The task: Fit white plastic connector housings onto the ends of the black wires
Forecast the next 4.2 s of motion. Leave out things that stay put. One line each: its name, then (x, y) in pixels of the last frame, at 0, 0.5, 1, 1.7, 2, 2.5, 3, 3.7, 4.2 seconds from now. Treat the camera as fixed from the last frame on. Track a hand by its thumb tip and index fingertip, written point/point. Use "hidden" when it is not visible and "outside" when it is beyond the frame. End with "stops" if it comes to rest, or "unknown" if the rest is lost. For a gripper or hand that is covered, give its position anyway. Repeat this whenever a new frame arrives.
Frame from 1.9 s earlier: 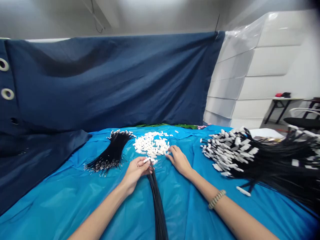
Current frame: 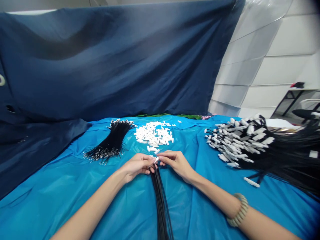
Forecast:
bundle of black wires: (162, 201) (161, 201) (161, 204) (161, 203) (161, 203) (159, 196) (161, 209) (161, 211) (162, 211)
white plastic connector housing: (156, 160) (155, 158) (157, 157) (157, 156) (156, 156) (151, 150) (156, 155) (159, 156) (160, 156)
left hand: (158, 159)/(159, 166) (156, 158)/(156, 163) (157, 159)/(158, 162) (158, 159)/(158, 162) (158, 158)/(159, 160) (154, 152)/(153, 152) (160, 158)/(161, 158) (161, 161)/(162, 161) (162, 162)/(163, 160)
right hand: (160, 157)/(156, 154) (162, 173)/(155, 169) (162, 172)/(157, 171) (202, 129)/(192, 133) (194, 132)/(187, 134) (174, 156)/(161, 155) (164, 166)/(158, 162) (164, 168)/(162, 166) (163, 169)/(159, 168)

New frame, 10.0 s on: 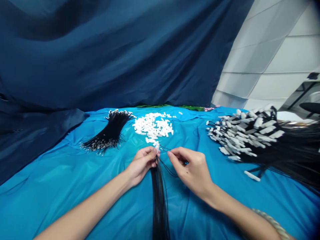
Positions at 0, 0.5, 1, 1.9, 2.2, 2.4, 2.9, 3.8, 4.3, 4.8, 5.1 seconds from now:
right hand: (170, 154)/(169, 161) (170, 152)/(169, 160) (170, 153)/(170, 163) (167, 175)/(167, 156) (172, 160)/(172, 164) (170, 158)/(168, 159) (166, 162)/(161, 168) (176, 153)/(170, 151) (232, 117)/(207, 116) (172, 154)/(167, 153) (171, 152)/(167, 153)

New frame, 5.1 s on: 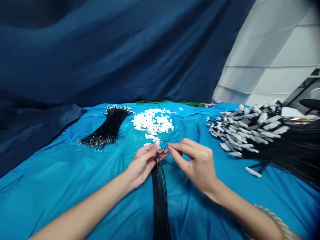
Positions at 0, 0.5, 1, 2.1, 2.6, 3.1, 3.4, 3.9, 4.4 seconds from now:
right hand: (172, 149)/(167, 149) (172, 149)/(167, 150) (173, 147)/(169, 151) (172, 151)/(171, 157) (169, 155)/(168, 148) (175, 153)/(171, 157) (166, 168)/(157, 170) (169, 163)/(161, 163) (207, 116)/(202, 113)

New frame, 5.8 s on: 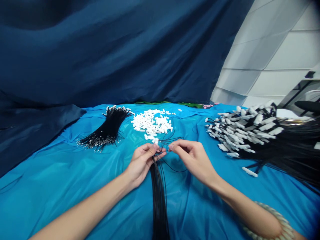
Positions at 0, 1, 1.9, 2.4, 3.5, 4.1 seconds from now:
left hand: (158, 146)/(159, 149) (160, 148)/(161, 151) (155, 144)/(157, 146) (154, 142)/(157, 144) (152, 140)/(155, 144) (157, 145)/(159, 148)
right hand: (171, 145)/(168, 152) (172, 150)/(173, 155) (170, 164)/(168, 155) (168, 157)/(164, 157) (208, 121)/(205, 117) (172, 148)/(169, 150)

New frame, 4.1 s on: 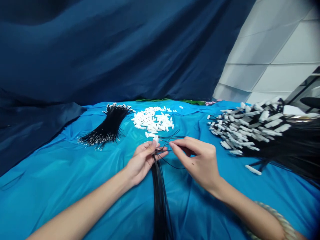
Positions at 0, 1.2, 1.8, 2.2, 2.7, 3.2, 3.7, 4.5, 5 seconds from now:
white plastic connector housing: (156, 140) (163, 144) (153, 138) (152, 137) (152, 138) (157, 139) (158, 140) (163, 144) (163, 145)
left hand: (158, 142)/(160, 145) (164, 149)/(165, 152) (155, 140)/(157, 142) (154, 139)/(155, 142) (153, 139)/(156, 141) (159, 143)/(160, 147) (160, 144)/(161, 148) (163, 148)/(163, 152) (163, 150)/(164, 153)
right hand: (174, 146)/(170, 148) (173, 149)/(171, 153) (174, 158)/(163, 163) (173, 162)/(163, 166) (219, 112)/(215, 109) (173, 148)/(170, 153) (172, 147)/(168, 151) (173, 150)/(172, 153) (171, 151)/(172, 156)

